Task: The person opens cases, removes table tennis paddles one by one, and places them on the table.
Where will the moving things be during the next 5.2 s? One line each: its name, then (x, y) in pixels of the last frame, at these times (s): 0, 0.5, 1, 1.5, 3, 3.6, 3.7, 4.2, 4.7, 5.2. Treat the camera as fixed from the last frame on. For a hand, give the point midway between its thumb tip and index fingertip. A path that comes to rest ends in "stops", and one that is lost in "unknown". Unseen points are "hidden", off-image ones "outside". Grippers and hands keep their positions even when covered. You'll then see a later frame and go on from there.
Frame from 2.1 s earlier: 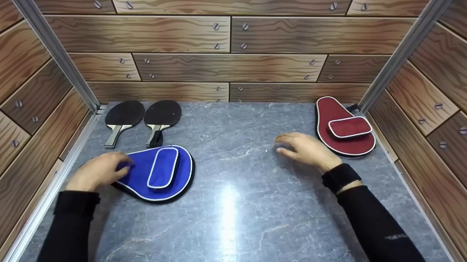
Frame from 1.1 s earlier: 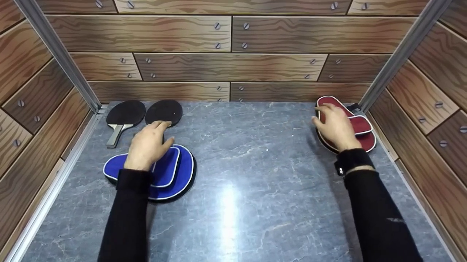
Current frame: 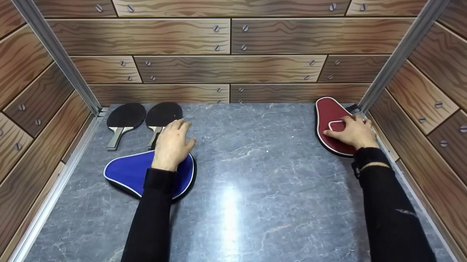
red paddle case: (339, 128) (328, 130) (312, 135) (292, 139) (257, 145) (253, 143) (252, 143) (252, 142) (249, 141) (247, 139)
left hand: (200, 135) (202, 134) (206, 135) (211, 136) (270, 153) (263, 150) (262, 149) (261, 149) (258, 147) (256, 144)
right hand: (338, 130) (328, 131) (313, 134) (297, 139) (271, 142) (289, 139) (290, 141) (290, 150) stops

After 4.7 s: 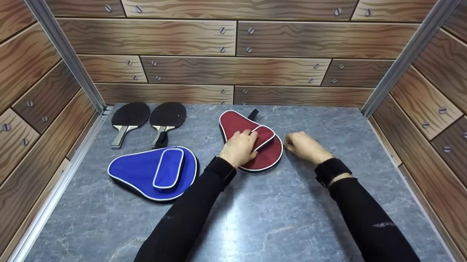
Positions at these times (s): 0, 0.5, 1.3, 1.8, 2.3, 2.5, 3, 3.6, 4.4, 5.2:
left hand: (261, 148) (258, 146) (259, 145) (259, 146) (264, 150) (265, 152) (269, 156) (254, 157) (253, 154) (255, 152)
right hand: (292, 150) (290, 153) (288, 165) (283, 169) (291, 165) (294, 162) (301, 154) (304, 144) (303, 141) (303, 145)

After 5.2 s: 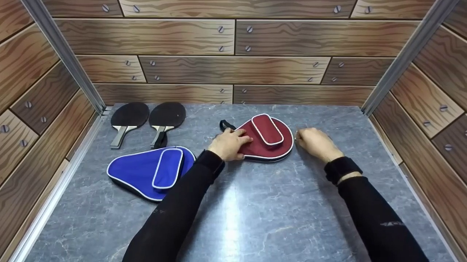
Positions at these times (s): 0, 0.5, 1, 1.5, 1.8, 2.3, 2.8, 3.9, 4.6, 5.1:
left hand: (254, 151) (256, 150) (256, 149) (256, 149) (256, 149) (256, 149) (258, 150) (266, 164) (266, 160) (265, 150)
right hand: (303, 144) (304, 148) (300, 150) (297, 155) (293, 157) (285, 161) (289, 157) (295, 148) (290, 141) (283, 139)

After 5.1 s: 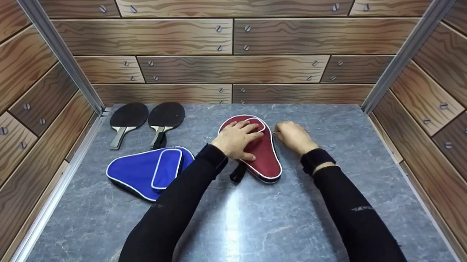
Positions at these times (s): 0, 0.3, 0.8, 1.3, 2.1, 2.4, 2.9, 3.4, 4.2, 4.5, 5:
red paddle case: (252, 146) (251, 145) (251, 144) (249, 141) (242, 136) (238, 134) (236, 134) (236, 134) (236, 135) stops
right hand: (282, 138) (282, 138) (282, 138) (282, 140) (279, 143) (278, 145) (281, 149) (282, 157) (286, 153) (289, 149) (289, 140)

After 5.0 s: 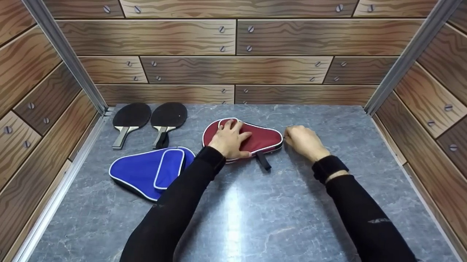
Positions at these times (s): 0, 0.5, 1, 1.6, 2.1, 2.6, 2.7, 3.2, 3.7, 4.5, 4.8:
red paddle case: (239, 139) (239, 139) (239, 139) (239, 140) (239, 139) (241, 142) (243, 141) (247, 144) stops
left hand: (257, 147) (260, 147) (260, 147) (259, 147) (259, 148) (259, 153) (258, 154) (256, 159) (259, 158) (277, 180) (277, 176)
right hand: (291, 141) (292, 141) (293, 145) (289, 151) (286, 153) (285, 148) (285, 148) (286, 147) (288, 147) stops

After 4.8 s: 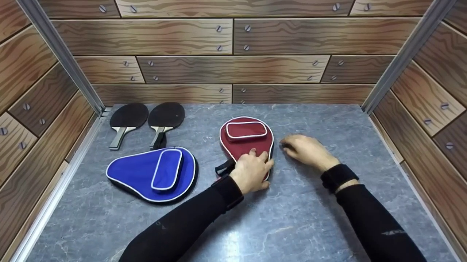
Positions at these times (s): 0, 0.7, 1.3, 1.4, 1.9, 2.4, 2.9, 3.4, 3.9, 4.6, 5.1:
red paddle case: (247, 145) (243, 141) (241, 137) (241, 137) (239, 135) (233, 141) (229, 142) (224, 144) (221, 144) stops
left hand: (274, 176) (266, 162) (260, 156) (258, 156) (252, 148) (240, 136) (225, 125) (209, 121) (199, 127) (208, 151) (210, 154)
right hand: (288, 149) (286, 150) (273, 156) stops

